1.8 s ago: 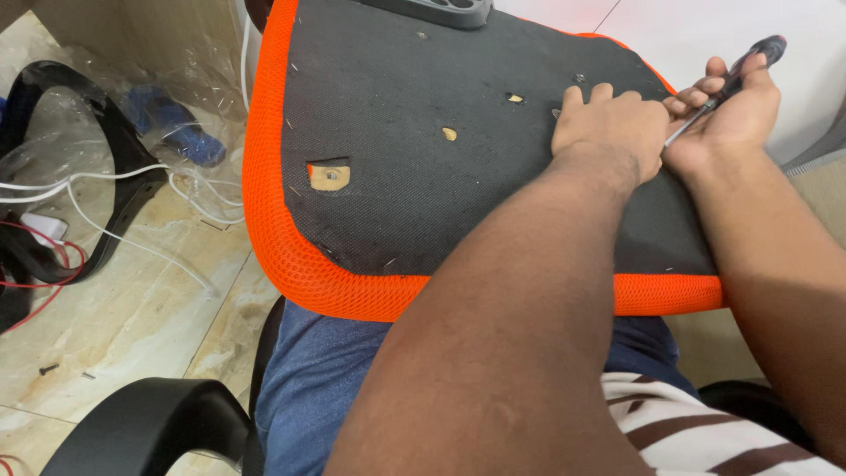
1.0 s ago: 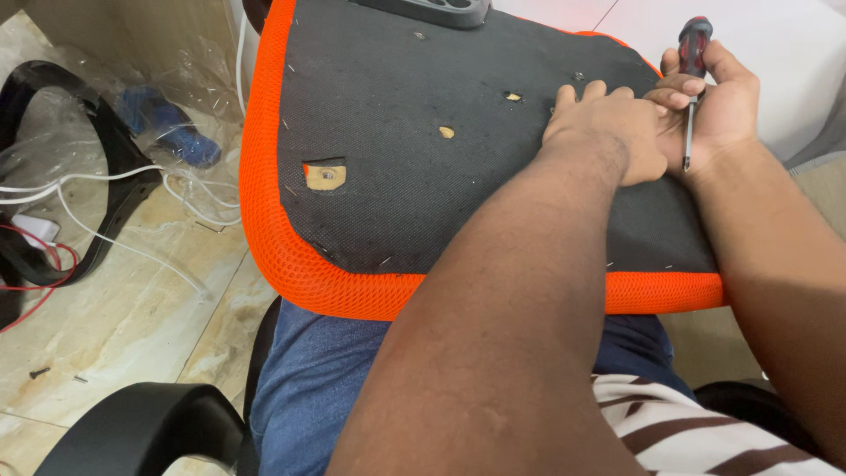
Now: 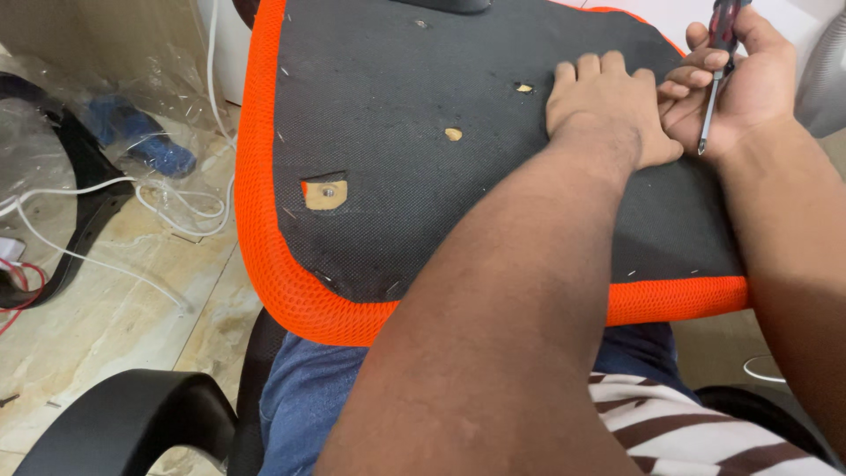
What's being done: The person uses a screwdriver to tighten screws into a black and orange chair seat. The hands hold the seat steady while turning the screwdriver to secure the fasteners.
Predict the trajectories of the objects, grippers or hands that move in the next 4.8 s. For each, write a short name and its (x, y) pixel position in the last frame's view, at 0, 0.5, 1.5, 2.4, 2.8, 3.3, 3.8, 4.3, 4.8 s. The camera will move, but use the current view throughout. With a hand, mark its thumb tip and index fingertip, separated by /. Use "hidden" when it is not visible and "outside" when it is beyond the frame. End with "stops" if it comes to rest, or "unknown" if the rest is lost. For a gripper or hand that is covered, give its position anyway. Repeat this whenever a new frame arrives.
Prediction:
left hand: (664, 149)/(639, 92) (647, 149)/(651, 146) (657, 143)/(662, 140) (676, 139)/(669, 128) (660, 154)/(673, 151) (666, 154)/(659, 152) (667, 141)/(657, 145) (658, 154)/(659, 144) (657, 159)/(656, 140)
right hand: (745, 10)/(706, 37) (749, 24)/(702, 49) (752, 31)/(702, 54) (752, 18)/(704, 47) (754, 25)/(703, 50) (750, 23)/(699, 51) stops

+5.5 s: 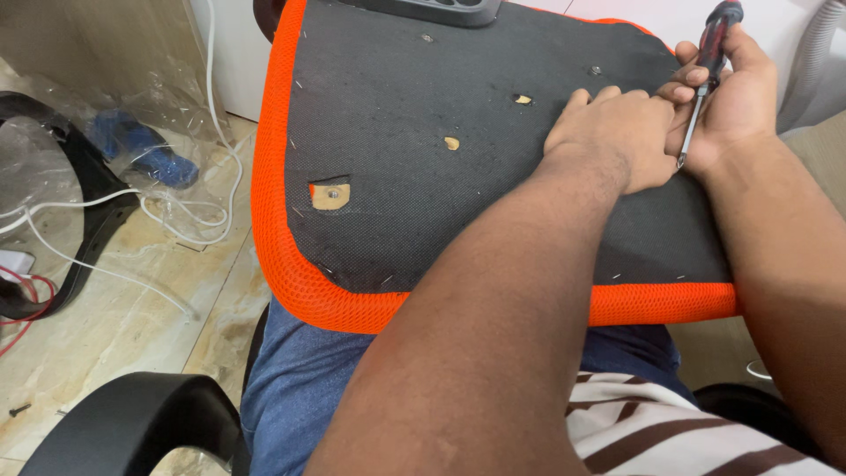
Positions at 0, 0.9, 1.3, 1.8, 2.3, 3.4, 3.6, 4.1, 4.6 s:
red and black handled screwdriver: (706, 77) (707, 75) (707, 73) (712, 73) (709, 72) (710, 75) (722, 73) (746, 69) (745, 64)
left hand: (664, 161)/(654, 137) (667, 143)/(670, 133) (664, 147)/(667, 136) (661, 151)/(655, 151) (674, 142)/(673, 124) (663, 154)/(659, 151) (663, 158)/(659, 143) (679, 161)/(657, 148) (683, 158)/(663, 147)
right hand: (735, 22)/(687, 52) (737, 18)/(689, 53) (738, 21)/(692, 52) (744, 24)/(698, 54) (745, 18)/(694, 54) (745, 25)/(695, 57) (762, 31)/(715, 56) (821, 25)/(769, 48) (823, 16)/(754, 61)

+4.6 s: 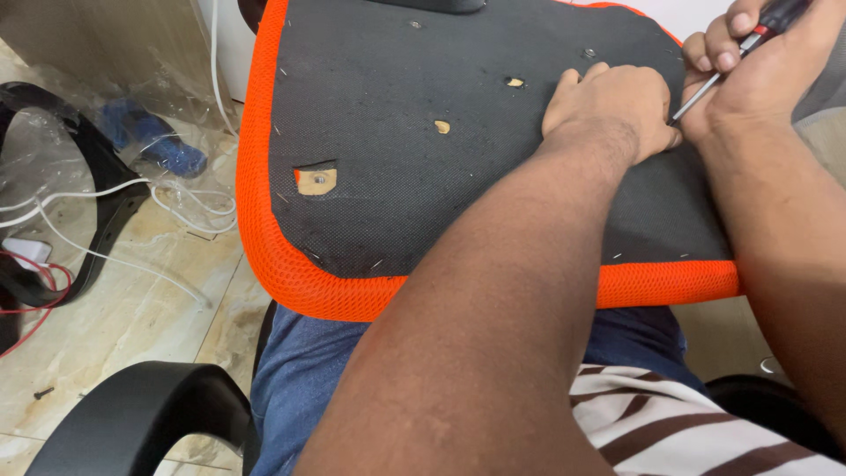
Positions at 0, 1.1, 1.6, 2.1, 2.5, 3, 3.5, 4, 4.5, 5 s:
red and black handled screwdriver: (748, 42) (729, 31) (721, 32) (727, 30) (731, 34) (731, 33) (729, 34) stops
left hand: (680, 141)/(660, 131) (655, 138)/(645, 138) (662, 144)/(645, 131) (658, 141)/(644, 137) (660, 142)/(644, 130) (639, 131)/(649, 124) (650, 139)/(641, 128) (646, 138)/(642, 126) (642, 132)/(651, 133) (658, 139)/(645, 125)
right hand: outside/(757, 39) outside/(720, 45) outside/(718, 25) outside/(723, 26) outside/(735, 25) outside/(736, 20) outside/(725, 16) outside/(724, 26) stops

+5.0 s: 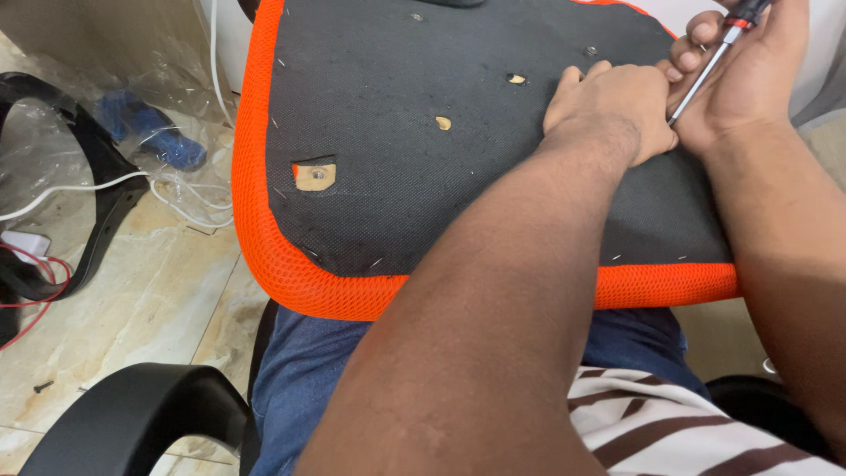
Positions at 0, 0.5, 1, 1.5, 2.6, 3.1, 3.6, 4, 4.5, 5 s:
left hand: (665, 139)/(652, 124) (655, 130)/(651, 118) (653, 126)/(658, 121) (655, 133)/(657, 129) (661, 136)/(653, 127) (657, 137)/(652, 134) (660, 134)/(651, 134) (663, 128)/(653, 125) (654, 134)/(649, 125) (662, 136)/(650, 119)
right hand: outside/(730, 25) outside/(719, 33) outside/(725, 36) outside/(722, 34) outside/(708, 21) outside/(705, 16) outside/(703, 31) outside/(708, 30) outside/(704, 31) outside/(704, 24)

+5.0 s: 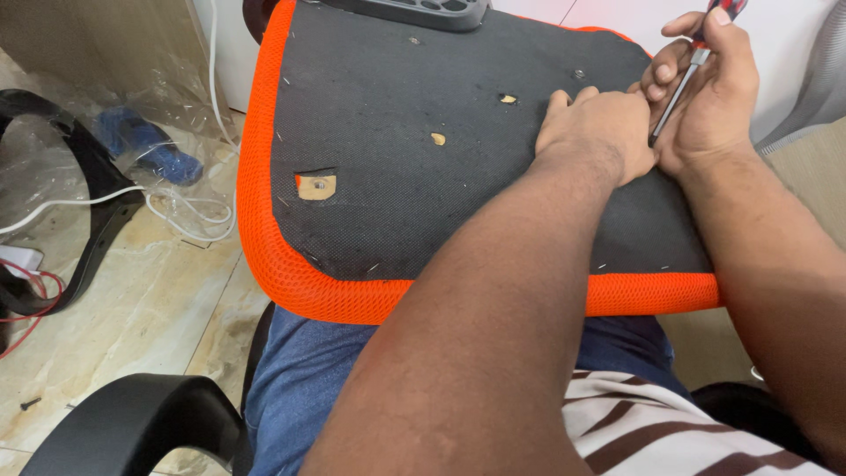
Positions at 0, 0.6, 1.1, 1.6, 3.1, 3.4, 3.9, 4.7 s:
red and black handled screwdriver: (699, 56) (697, 55) (691, 49) (698, 51) (731, 50) (729, 50) (720, 56) (699, 50)
left hand: (643, 151)/(632, 135) (634, 151)/(632, 139) (629, 149)/(628, 155) (631, 146)/(631, 150) (639, 149)/(631, 147) (638, 152)/(627, 156) (625, 143)/(635, 157) (620, 147)/(623, 154)
right hand: (724, 24)/(679, 50) (712, 24)/(675, 40) (704, 20)/(666, 43) (721, 12)/(685, 12) (716, 12)/(710, 62) (712, 15)/(715, 68) (752, 5)/(719, 21) (749, 5)/(690, 27)

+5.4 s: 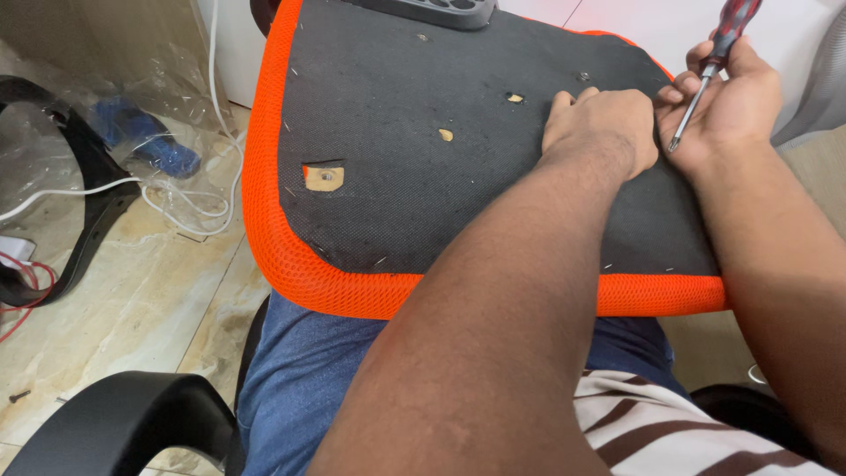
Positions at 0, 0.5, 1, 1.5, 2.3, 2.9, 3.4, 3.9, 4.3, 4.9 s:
red and black handled screwdriver: (711, 69) (699, 72) stops
left hand: (630, 147)/(633, 152) (658, 160)/(641, 151) (653, 143)/(640, 155) (650, 143)/(637, 152) (642, 147)/(641, 146) (656, 135)/(655, 150) (672, 151)/(658, 135) (645, 158)/(638, 156) (657, 160)/(644, 155) (654, 162)/(638, 153)
right hand: (739, 39)/(717, 46) (719, 48)/(698, 52) (713, 50)/(694, 52) stops

